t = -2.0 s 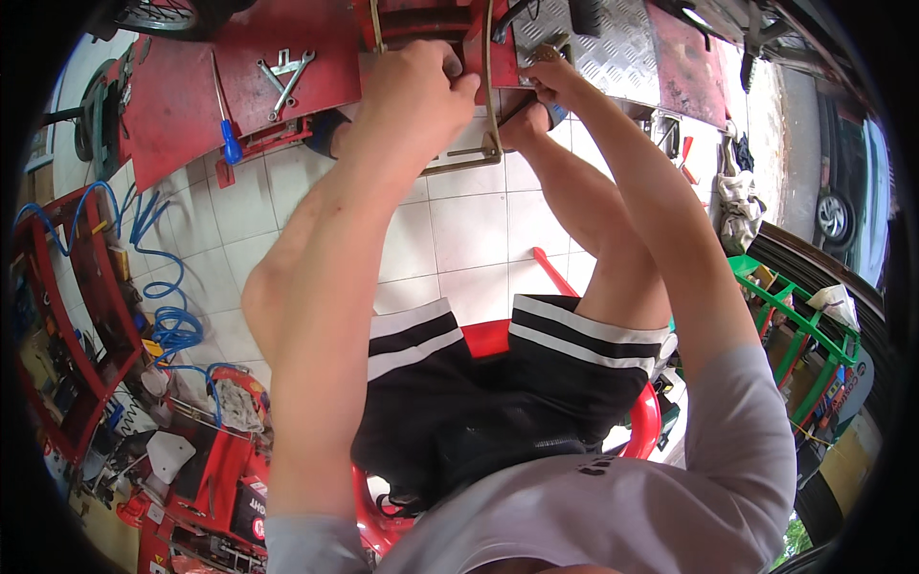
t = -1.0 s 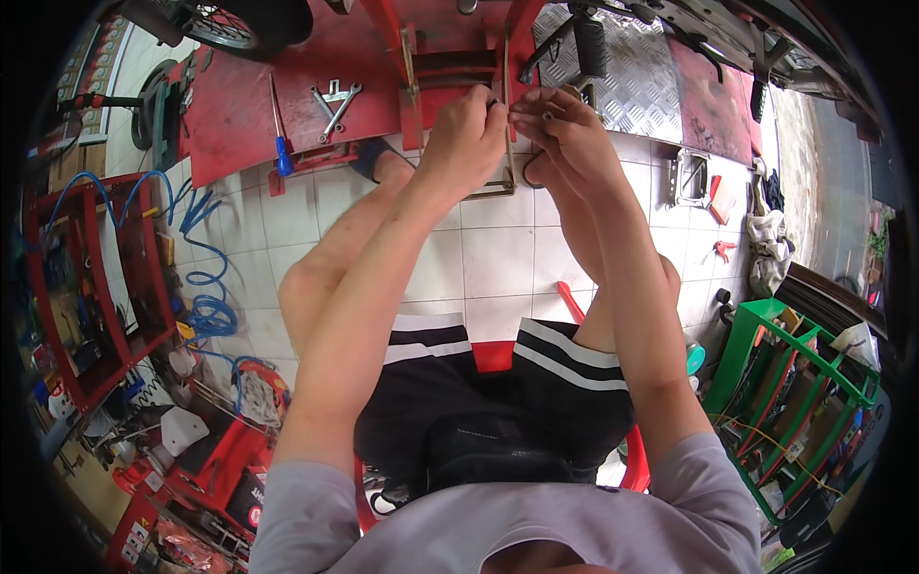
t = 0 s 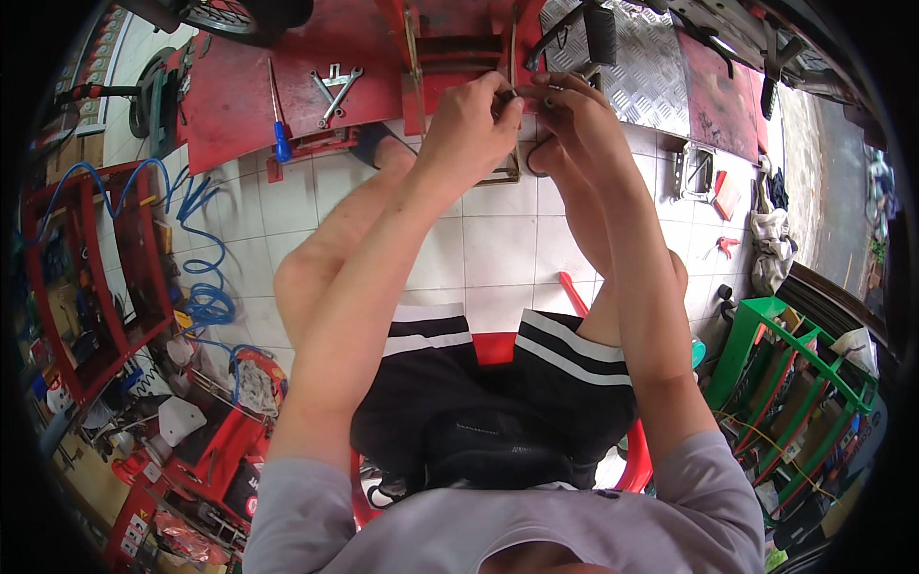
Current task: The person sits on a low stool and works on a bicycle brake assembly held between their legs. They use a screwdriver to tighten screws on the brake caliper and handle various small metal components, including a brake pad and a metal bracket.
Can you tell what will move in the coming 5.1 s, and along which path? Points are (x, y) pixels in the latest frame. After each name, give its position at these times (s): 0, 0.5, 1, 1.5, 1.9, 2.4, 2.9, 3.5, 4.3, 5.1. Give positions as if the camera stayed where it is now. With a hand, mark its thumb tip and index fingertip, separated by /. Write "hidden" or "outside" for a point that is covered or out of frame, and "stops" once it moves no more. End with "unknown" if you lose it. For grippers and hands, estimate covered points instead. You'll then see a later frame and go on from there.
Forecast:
grey notched metal bracket: (335, 76) (335, 76) (335, 76) (335, 76) (335, 76) (335, 76) (335, 76) (334, 70) (343, 93) hidden
small silver bolt: (546, 100) (528, 82) (525, 93) (526, 90) (528, 91) (532, 96) (536, 87) (537, 101) hidden hidden
small dark screw: (507, 95) (514, 95) (511, 94) (514, 90) (517, 91) (516, 92) hidden hidden hidden (420, 213)
left hand: (521, 103)/(511, 100) (519, 102)/(510, 96) (516, 101)/(509, 93) (525, 103)/(521, 88) (519, 101)/(522, 89) (521, 97)/(514, 92) (321, 68)/(315, 70) (338, 72)/(327, 67) (353, 73)/(353, 79) (431, 215)/(416, 220)
right hand: (554, 97)/(539, 80) (548, 92)/(538, 71) (535, 93)/(528, 86) (539, 92)/(532, 84) (535, 93)/(529, 83) (541, 86)/(526, 82) (544, 81)/(531, 77) (546, 97)/(535, 87) (557, 72)/(547, 66) (572, 65)/(567, 65)

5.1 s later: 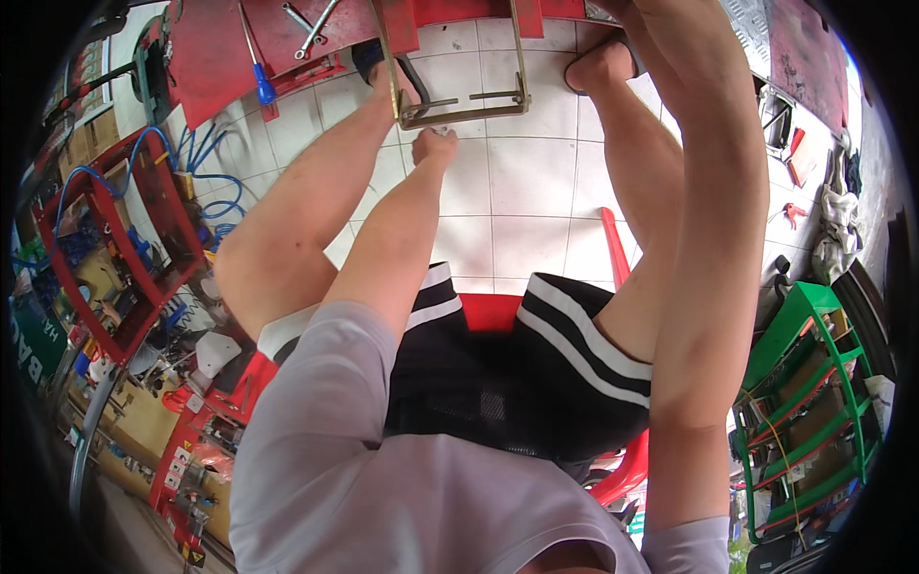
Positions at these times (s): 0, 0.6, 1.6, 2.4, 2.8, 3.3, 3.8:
grey notched metal bracket: hidden hidden hidden (396, 146) (389, 140) (362, 128) (364, 124)
small silver bolt: hidden hidden outside outside outside (681, 6) (603, 63)
small dark screw: (442, 131) (453, 126) hidden (442, 107) (432, 91) (410, 61) (413, 48)
left hand: (454, 134)/(439, 138) (458, 129)/(453, 133) (531, 214)/(523, 200) (447, 119)/(418, 84) (435, 104)/(416, 87) (422, 73)/(408, 55) (418, 65)/(405, 55)
right hand: outside outside outside outside/(580, 10) outside/(573, 3) outside (624, 59)/(600, 17)

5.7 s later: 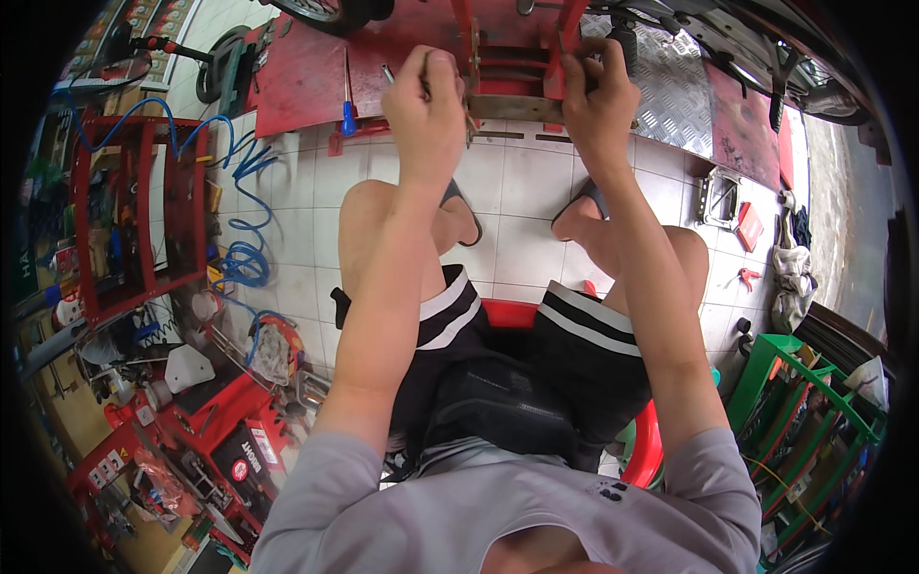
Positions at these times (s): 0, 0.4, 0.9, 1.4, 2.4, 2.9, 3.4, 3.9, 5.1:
grey notched metal bracket: hidden hidden (475, 129) hidden hidden (524, 186) (534, 177) (527, 160) (539, 165)
left hand: (446, 55)/(455, 78) (471, 61)/(470, 86) (480, 60)/(492, 80) (522, 103)/(506, 120) (510, 98)/(501, 110) (511, 125)/(511, 134) (522, 121)/(526, 137) (506, 126)/(506, 138) (535, 127)/(533, 126)
right hand: (567, 58)/(583, 50) (566, 53)/(579, 51) (569, 63)/(580, 58) (569, 76)/(583, 71) (563, 168)/(551, 176) (561, 153)/(535, 155) (553, 152)/(532, 152) (548, 144)/(537, 148) (539, 149)/(535, 144)

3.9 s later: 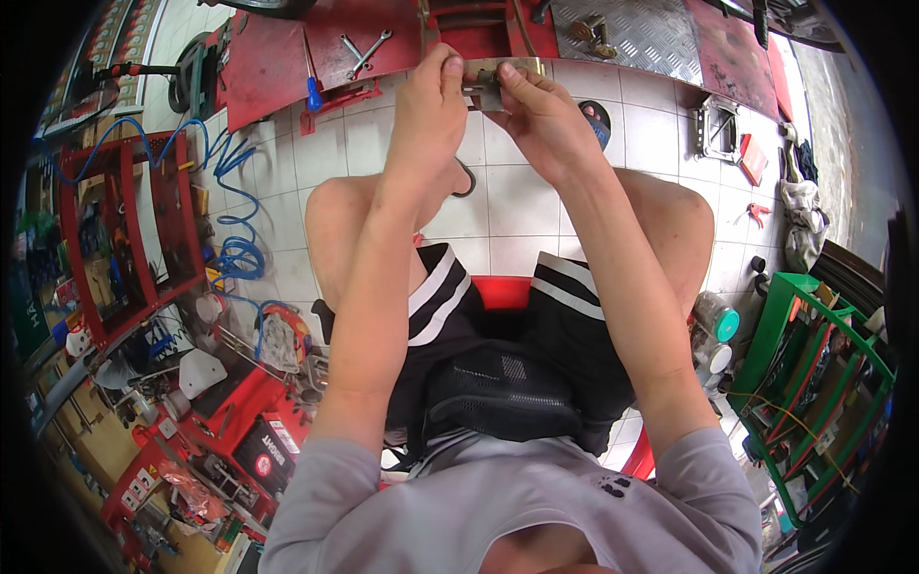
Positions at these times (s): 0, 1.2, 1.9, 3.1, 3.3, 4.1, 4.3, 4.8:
grey notched metal bracket: (484, 89) (500, 93) (523, 98) (512, 120) (499, 116) (490, 107) stops
left hand: (455, 57)/(459, 72) (484, 51)/(484, 52) (471, 90)/(475, 81) (472, 74)/(468, 63) (471, 75)/(467, 65) (470, 60)/(466, 59) (471, 50)/(469, 55) (480, 52)/(475, 61)
right hand: (502, 66)/(493, 74) (494, 74)/(492, 73) (520, 72)/(511, 76) (507, 108)/(505, 97) (503, 111)/(509, 102) (499, 90)/(504, 75) (498, 95)/(499, 78) (510, 85)/(499, 70)

